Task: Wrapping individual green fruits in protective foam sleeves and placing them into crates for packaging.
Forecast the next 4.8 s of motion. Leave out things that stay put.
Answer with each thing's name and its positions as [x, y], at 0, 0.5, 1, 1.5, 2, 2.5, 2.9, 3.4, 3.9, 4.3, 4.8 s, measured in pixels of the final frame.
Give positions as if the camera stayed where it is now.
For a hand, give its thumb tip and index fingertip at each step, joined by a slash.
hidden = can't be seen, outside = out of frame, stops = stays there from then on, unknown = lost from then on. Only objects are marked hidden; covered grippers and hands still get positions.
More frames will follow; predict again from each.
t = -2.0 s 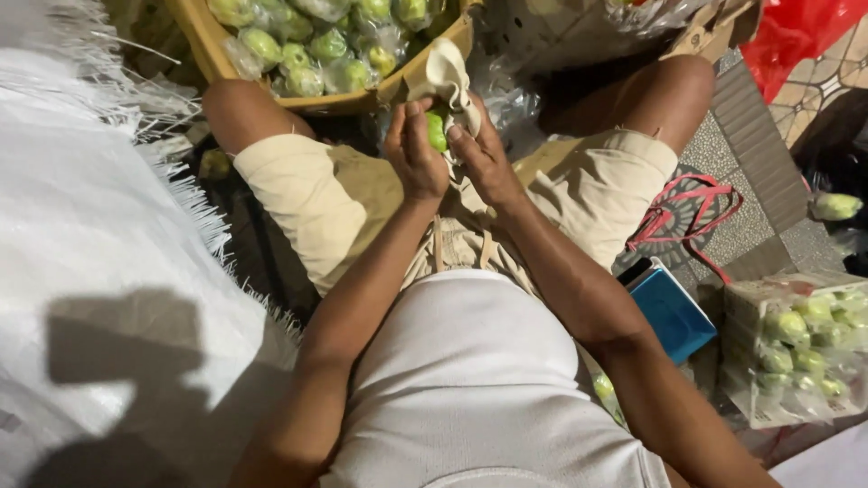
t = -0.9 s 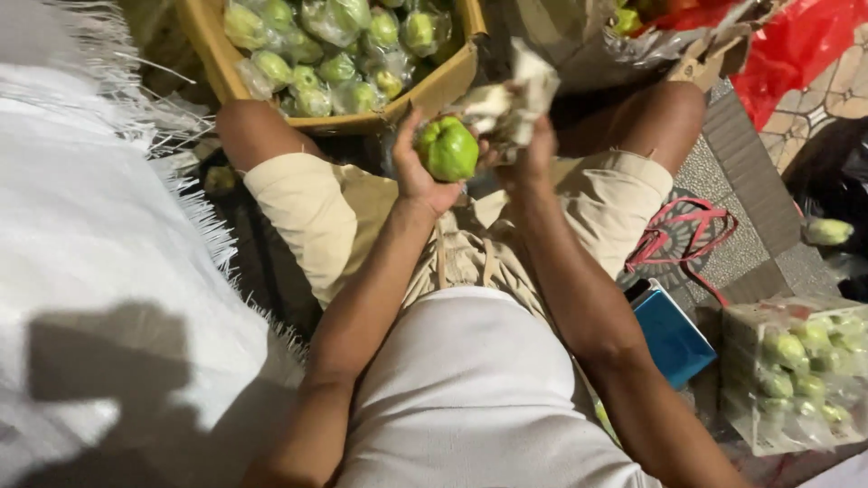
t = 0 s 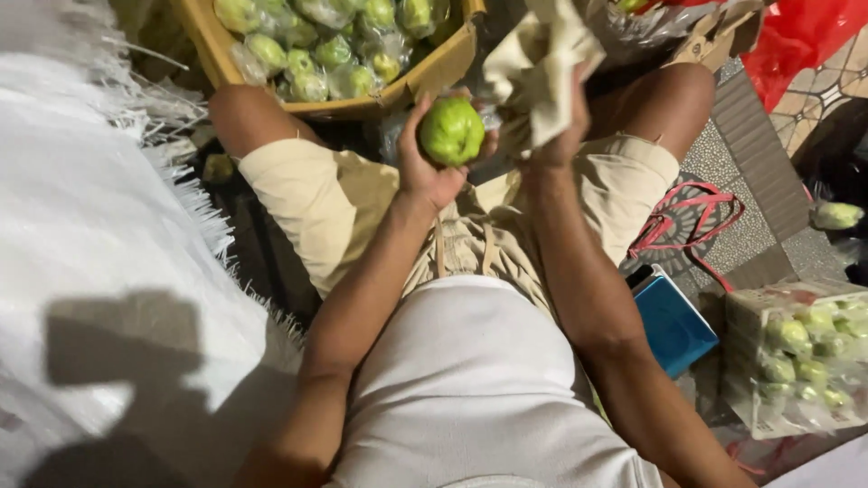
cream wiping cloth: [540, 75] [453, 88] [477, 103] [484, 88] [512, 144] [501, 139] [505, 128] [509, 105] [565, 43] [589, 32] [573, 9]
bumpy green guava: [452, 131] [449, 125] [447, 117] [464, 123] [496, 113] outside outside outside outside stops
smooth yellow-green guava: [416, 12] [416, 12] [416, 12] [416, 12] [416, 12] [416, 12] [416, 12] [416, 12] [416, 12] [416, 12] [427, 46]
clear plastic fruit wrapper: [418, 16] [418, 16] [418, 16] [418, 16] [418, 16] [418, 16] [418, 16] [418, 16] [418, 16] [418, 16] [422, 44]
left hand: [423, 97]/[461, 92] [418, 109]/[434, 99] [431, 91]/[458, 88] [460, 96]/[456, 98] [490, 53]/[522, 63] outside outside [464, 82]/[460, 81] [429, 144]/[423, 126] [404, 96]/[406, 91] [424, 57]/[416, 13]
right hand: [551, 92]/[506, 98] [478, 101]/[467, 104] [480, 110]/[470, 125] [521, 120]/[498, 122] [530, 129]/[520, 87] [525, 133]/[535, 125] [531, 117]/[538, 113] [525, 115]/[516, 110] [599, 33]/[618, 23] outside outside

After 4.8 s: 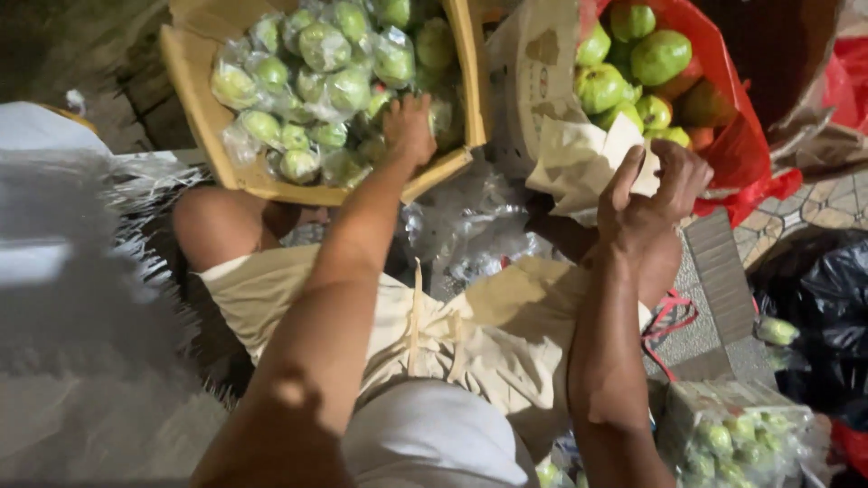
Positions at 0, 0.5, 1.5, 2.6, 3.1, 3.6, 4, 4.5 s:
cream wiping cloth: [586, 163] [623, 210] stops
smooth yellow-green guava: [439, 165] [444, 225] [438, 308] [455, 321] [439, 315] [423, 284] [421, 295] [413, 279]
clear plastic fruit wrapper: [435, 163] [433, 215] [441, 300] [452, 306] [436, 298] [417, 280] [421, 292] [404, 278]
left hand: [425, 140]/[422, 96] [432, 207]/[432, 223] [431, 273]/[427, 237] [432, 271]/[443, 268] [426, 269]/[440, 270] [395, 223]/[401, 228] [412, 233]/[418, 239] [379, 222]/[393, 229]
right hand: [639, 152]/[654, 144] [451, 302]/[473, 211] [456, 304]/[462, 301] [478, 308]/[470, 310] [449, 294]/[442, 297] [408, 317]/[438, 331] [415, 321]/[443, 325] [416, 302]/[426, 312]

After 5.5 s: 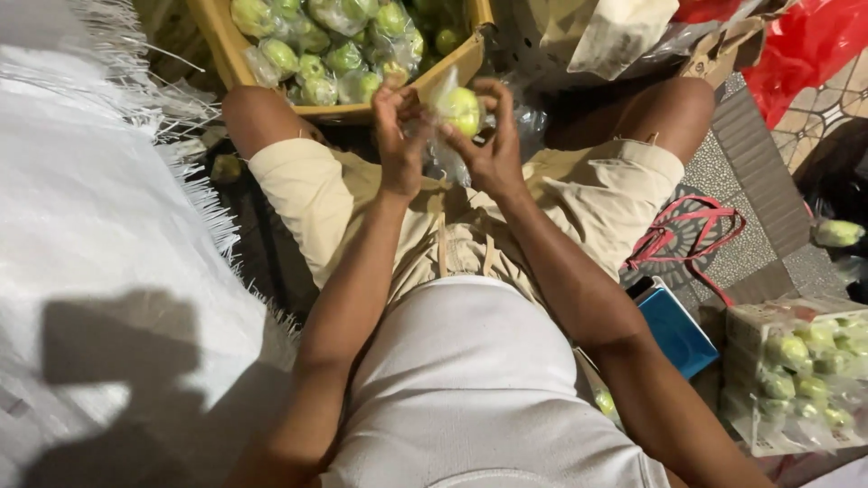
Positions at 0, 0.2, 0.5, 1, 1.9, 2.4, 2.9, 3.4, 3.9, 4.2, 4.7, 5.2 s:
cream wiping cloth: [620, 33] [620, 33] [620, 33] [620, 33] [620, 33] [620, 33] [620, 33] [596, 45] [573, 79] [507, 114] [523, 102] [545, 86]
smooth yellow-green guava: [460, 111] [470, 109] [453, 124] [452, 143] [475, 136] [446, 146] [442, 135] [446, 149] [455, 158] [450, 151] [429, 130] [439, 124]
clear plastic fruit wrapper: [446, 106] [458, 99] [436, 111] [443, 112] [475, 102] [519, 104] hidden hidden hidden hidden hidden hidden
left hand: [433, 122]/[401, 78] [444, 116]/[444, 105] [413, 105]/[420, 100] [432, 98]/[437, 108] [462, 113]/[460, 99] [424, 121]/[453, 104] [425, 118]/[443, 102] [436, 126]/[455, 117] [460, 129]/[467, 131] [452, 121]/[460, 119] [408, 92]/[426, 99] [411, 98]/[439, 92]
right hand: [440, 129]/[474, 84] [453, 126]/[475, 83] [451, 119]/[461, 92] [470, 133]/[455, 112] [503, 96]/[495, 97] [529, 90]/[543, 73] [589, 67]/[613, 50] [624, 59]/[622, 74] [588, 74]/[588, 79] [589, 92]/[570, 91] [562, 154]/[573, 141] [608, 69]/[599, 61]

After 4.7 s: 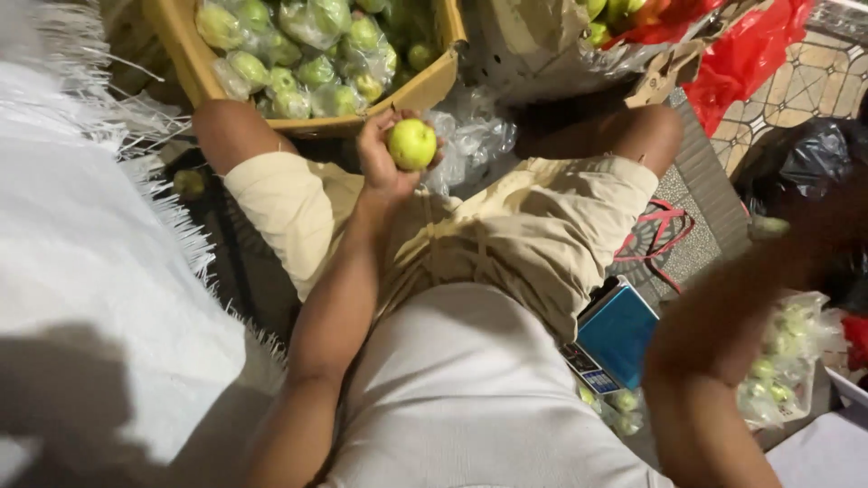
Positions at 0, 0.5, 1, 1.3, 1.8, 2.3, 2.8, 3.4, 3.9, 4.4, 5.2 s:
cream wiping cloth: [518, 118] [544, 105] [416, 159] [427, 134] [457, 135] [438, 141] [443, 130] [441, 129] [434, 131] [428, 131] [495, 130]
smooth yellow-green guava: [412, 144] [423, 138] hidden hidden hidden hidden [439, 125] [461, 132] [455, 135] [464, 136] [477, 133]
left hand: [389, 107]/[408, 112] [394, 113]/[421, 106] [432, 136]/[459, 127] [443, 139]/[468, 125] [355, 107]/[348, 118] [425, 126]/[439, 136] [421, 116]/[433, 128] [417, 121]/[422, 123] [419, 131]/[414, 124] [423, 138]/[409, 124] [490, 167]/[477, 116]
right hand: [546, 162]/[556, 148] [592, 80]/[582, 72] [421, 239]/[396, 209] [448, 136]/[468, 89] [504, 116]/[488, 114] [430, 144]/[437, 125] [476, 112]/[462, 110] [478, 107]/[462, 116] [479, 104]/[451, 128] [516, 105]/[459, 115] [497, 128]/[485, 115]

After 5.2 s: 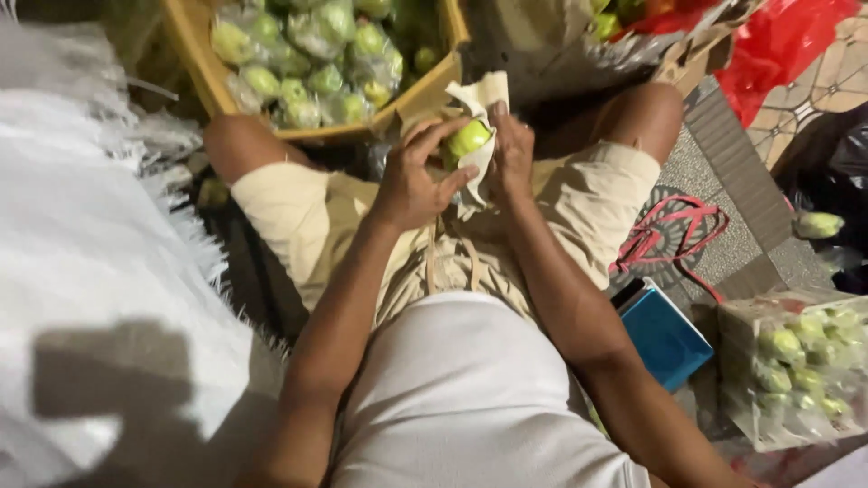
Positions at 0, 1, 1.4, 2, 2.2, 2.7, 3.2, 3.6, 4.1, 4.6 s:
cream wiping cloth: [477, 136] [500, 87] [510, 118] [489, 117] [503, 115] [473, 127] [463, 141] [424, 192] [470, 148] [434, 151]
smooth yellow-green guava: [468, 138] [475, 142] [421, 147] [437, 156] [422, 134] [417, 142] [438, 152] outside outside outside
left hand: [479, 172]/[465, 121] [455, 151]/[464, 117] [386, 118]/[429, 112] [393, 121]/[453, 119] [394, 122]/[409, 97] [399, 109]/[413, 119] [423, 118]/[432, 128] outside outside [415, 132]/[413, 138]
right hand: [489, 133]/[479, 119] [524, 87]/[499, 87] [553, 103]/[525, 74] [524, 97]/[480, 90] [538, 105]/[505, 96] [504, 134]/[471, 106] [485, 115]/[486, 104] [451, 148]/[450, 135] [459, 139]/[457, 130] [454, 134]/[454, 127]

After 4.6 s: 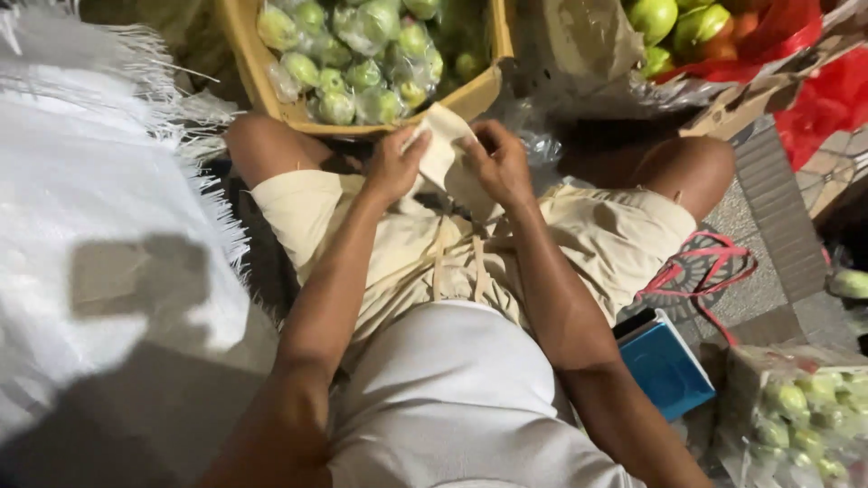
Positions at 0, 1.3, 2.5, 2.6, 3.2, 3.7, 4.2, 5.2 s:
cream wiping cloth: [445, 152] [419, 109] stops
green guava in clear plastic: [381, 106] [381, 106] [381, 106] [381, 106] [366, 99] [339, 97] [437, 143] [456, 176]
left hand: [425, 135]/[423, 140] [543, 219]/[530, 219] [283, 68]/[286, 53] [287, 66]/[289, 56] [379, 122]/[380, 96] [346, 78]/[333, 71] [412, 120]/[431, 123] [442, 165]/[460, 134]

